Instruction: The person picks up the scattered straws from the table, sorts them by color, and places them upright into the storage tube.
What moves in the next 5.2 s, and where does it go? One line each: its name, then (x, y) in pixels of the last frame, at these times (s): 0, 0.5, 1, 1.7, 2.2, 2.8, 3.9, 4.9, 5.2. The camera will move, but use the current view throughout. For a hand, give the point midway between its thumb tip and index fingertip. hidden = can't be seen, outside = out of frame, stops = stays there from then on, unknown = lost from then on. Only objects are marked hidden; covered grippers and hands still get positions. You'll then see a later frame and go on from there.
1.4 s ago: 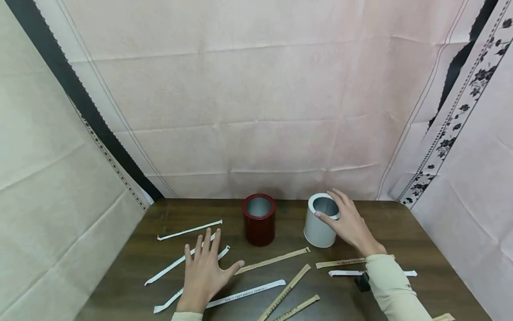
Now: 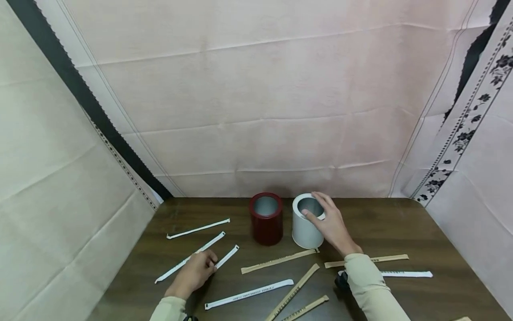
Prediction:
white wrapped straw: (215, 267) (213, 256) (222, 235) (260, 188) (292, 176) (305, 207) (300, 207) stops
white wrapped straw: (190, 257) (190, 257) (190, 257) (190, 257) (190, 257) (190, 257) (190, 257) (197, 253) (207, 238)
left hand: (213, 266) (213, 255) (223, 232) (260, 181) (289, 167) (302, 200) (198, 233) (200, 250) (211, 233)
right hand: (305, 202) (297, 206) stops

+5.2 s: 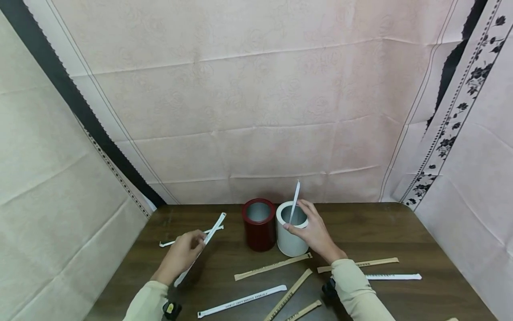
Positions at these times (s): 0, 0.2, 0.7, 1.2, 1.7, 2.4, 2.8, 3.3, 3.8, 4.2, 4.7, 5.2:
white wrapped straw: (201, 246) (214, 233) (246, 206) (297, 184) (297, 214) (299, 222) stops
white wrapped straw: (175, 242) (175, 242) (175, 242) (175, 242) (175, 242) (175, 242) (175, 242) (192, 236) (196, 242) (197, 252) (193, 262) hidden
left hand: (204, 242) (216, 228) (249, 201) (294, 183) (298, 211) (252, 218) (212, 222) (200, 232) (201, 239) (199, 247) (193, 258) unknown

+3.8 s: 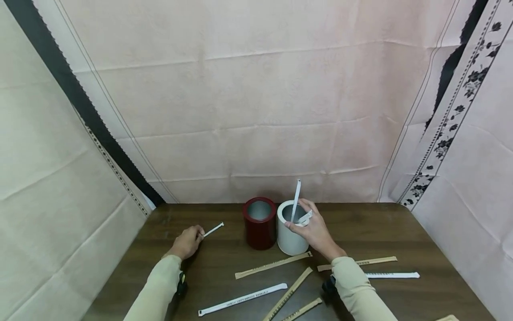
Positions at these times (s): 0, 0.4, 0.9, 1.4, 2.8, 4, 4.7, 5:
white wrapped straw: (201, 238) (203, 249) (198, 261) hidden (297, 229) (303, 230) stops
white wrapped straw: (243, 299) (243, 299) (243, 299) (243, 299) (243, 299) (253, 293) (256, 269) (261, 227)
left hand: (201, 237) (199, 246) (194, 257) unknown

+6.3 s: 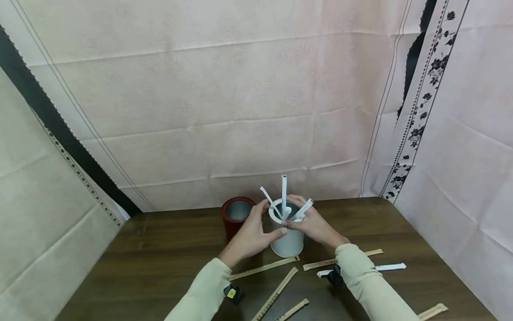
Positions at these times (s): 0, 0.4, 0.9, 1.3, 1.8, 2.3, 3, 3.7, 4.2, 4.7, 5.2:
white wrapped straw: (378, 267) (378, 267) (378, 267) (353, 266) (348, 262) (331, 206) (323, 155) (284, 202) (278, 197) stops
left hand: (276, 213) (288, 208) (288, 208) (287, 209) (288, 209) (287, 209) (287, 210) (287, 210) (288, 209) (287, 204) (253, 199)
right hand: (282, 210) (291, 206) (333, 247) (356, 271) (350, 270) (340, 214) (329, 164) (301, 197) (306, 205) (289, 210) (290, 207)

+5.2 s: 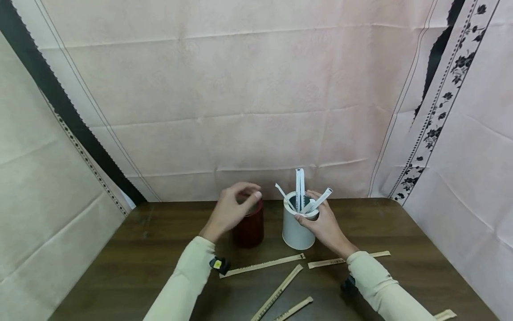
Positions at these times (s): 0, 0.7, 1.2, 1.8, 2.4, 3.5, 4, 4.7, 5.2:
dark red storage tube: (248, 222) (249, 222) (245, 225) (244, 227) stops
brown wrapped straw: (345, 260) (345, 260) (345, 260) (340, 262) (338, 259) (261, 176) (244, 206) stops
left hand: (261, 194) (251, 203) (248, 206) (247, 208) stops
right hand: (298, 204) (302, 203) (337, 242) (341, 264) (339, 260) (260, 175) (247, 196) (264, 240) (260, 266)

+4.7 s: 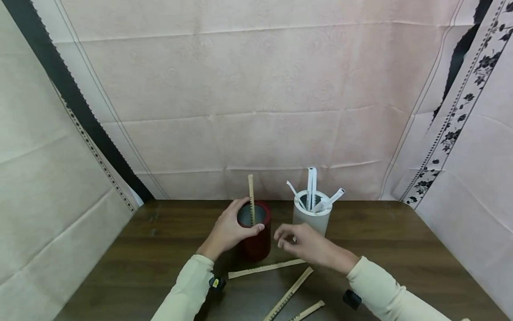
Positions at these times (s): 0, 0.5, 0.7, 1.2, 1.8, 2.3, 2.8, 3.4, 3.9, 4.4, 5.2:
brown wrapped straw: (270, 267) (270, 268) (272, 270) (276, 259) (293, 191) (265, 194) (262, 221) stops
brown wrapped straw: (284, 300) (284, 300) (284, 300) (284, 300) (284, 300) (284, 300) (284, 300) (284, 300) (287, 309) (284, 311) (293, 225)
right hand: (276, 242) (270, 268) (272, 269) (277, 258) (287, 196) (259, 198) (272, 223) (276, 288) (272, 303) (279, 316) (287, 231)

